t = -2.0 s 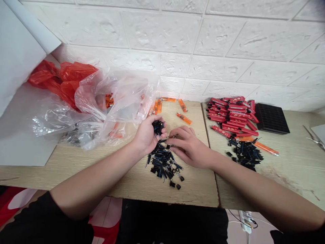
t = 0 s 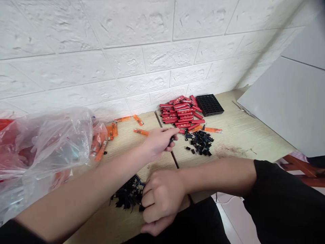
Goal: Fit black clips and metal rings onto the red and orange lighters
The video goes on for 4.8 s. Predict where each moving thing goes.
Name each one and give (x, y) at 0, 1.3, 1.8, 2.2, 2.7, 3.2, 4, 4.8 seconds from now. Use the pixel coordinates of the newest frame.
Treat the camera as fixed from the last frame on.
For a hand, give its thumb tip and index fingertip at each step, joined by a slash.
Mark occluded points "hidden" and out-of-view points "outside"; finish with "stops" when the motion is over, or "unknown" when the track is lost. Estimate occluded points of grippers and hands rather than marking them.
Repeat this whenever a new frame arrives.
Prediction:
bunch of black lighter parts: hidden hidden hidden hidden (118, 165) (115, 164) (117, 162) (109, 157)
left hand: (181, 129)/(178, 136) (214, 136)/(214, 133) (203, 129)/(203, 130) (142, 133)/(143, 135) (126, 165)/(125, 160) (122, 163)/(122, 164) (125, 159)/(125, 161) (111, 148)/(111, 151)
right hand: (140, 236)/(155, 211) (144, 233)/(155, 211) (142, 226)/(156, 207) (139, 204)/(156, 194) (139, 168)/(148, 171) (139, 170)/(147, 171) (139, 171)/(148, 173) (139, 172)/(148, 174)

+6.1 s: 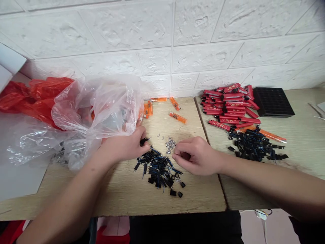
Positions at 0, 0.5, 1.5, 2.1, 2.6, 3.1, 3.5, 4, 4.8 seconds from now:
bunch of black lighter parts: (144, 142) (146, 139) (144, 137) (146, 137) (149, 136) (148, 137) (149, 135) (141, 129) (140, 127)
left hand: (148, 145)/(142, 141) (149, 141)/(144, 140) (150, 139)/(145, 138) (151, 139)/(146, 138) (153, 139)/(147, 140) (151, 138)/(147, 139) (153, 136)/(149, 138) (148, 119)/(142, 128) (154, 131)/(148, 133)

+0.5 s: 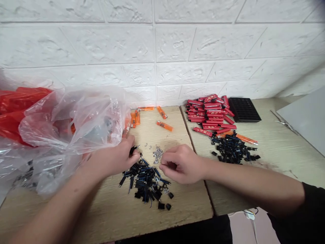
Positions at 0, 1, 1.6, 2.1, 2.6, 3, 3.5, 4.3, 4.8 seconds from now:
bunch of black lighter parts: (133, 150) (131, 149) (132, 148) (135, 147) (135, 148) (136, 146) (126, 141) stops
left hand: (136, 153)/(130, 152) (136, 150)/(132, 149) (138, 150)/(133, 150) (140, 150)/(134, 151) (138, 149)/(134, 150) (140, 147)/(136, 150) (133, 131)/(127, 140) (141, 142)/(135, 145) unknown

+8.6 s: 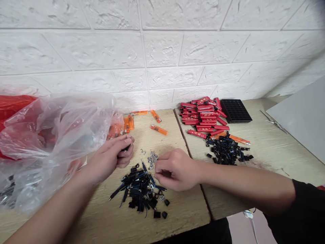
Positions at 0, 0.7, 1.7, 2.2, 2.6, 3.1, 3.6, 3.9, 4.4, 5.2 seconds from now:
bunch of black lighter parts: (125, 148) (107, 146) hidden hidden hidden hidden (117, 149) (117, 152) (126, 161) (123, 154)
left hand: (134, 140)/(128, 150) (115, 136)/(112, 139) (123, 145)/(114, 152) (125, 151)/(123, 148) (137, 151)/(132, 155) (142, 151)/(136, 156) (127, 135)/(122, 145) (130, 141)/(128, 140) (144, 167)/(148, 168) (138, 160)/(138, 161)

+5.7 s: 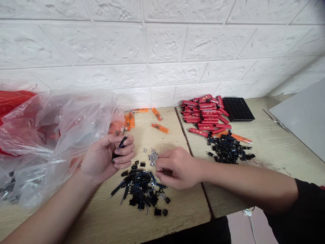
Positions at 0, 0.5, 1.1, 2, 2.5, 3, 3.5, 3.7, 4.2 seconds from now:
bunch of black lighter parts: (119, 148) (121, 149) (125, 151) (128, 159) (123, 150) (124, 146) (126, 156) (126, 156) (124, 150)
left hand: (125, 140)/(122, 146) (129, 136)/(125, 141) (147, 156)/(130, 162) (148, 165)/(149, 167) (130, 139)/(131, 145) (141, 146)/(138, 152) (142, 165)/(138, 164) (141, 162)/(139, 165) (136, 137)/(132, 145)

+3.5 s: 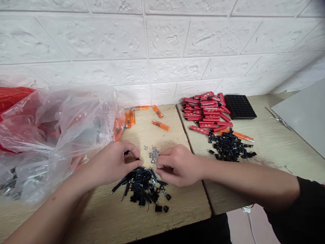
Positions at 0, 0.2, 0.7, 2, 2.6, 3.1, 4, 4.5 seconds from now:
bunch of black lighter parts: (126, 153) (126, 153) (124, 148) (119, 153) (119, 153) (122, 148) (124, 146) (120, 144)
left hand: (142, 163)/(138, 161) (142, 160)/(139, 163) (136, 134)/(132, 143) (137, 164)/(132, 160) (133, 164)/(129, 158) (138, 137)/(128, 147) (134, 133)/(135, 137) (133, 130)/(123, 144)
right hand: (160, 172)/(166, 173) (160, 173)/(166, 174) (160, 173)/(166, 174) (160, 172)/(166, 174) (160, 173)/(166, 174) (161, 173)/(166, 174) (161, 167)/(164, 169) (168, 165)/(156, 154)

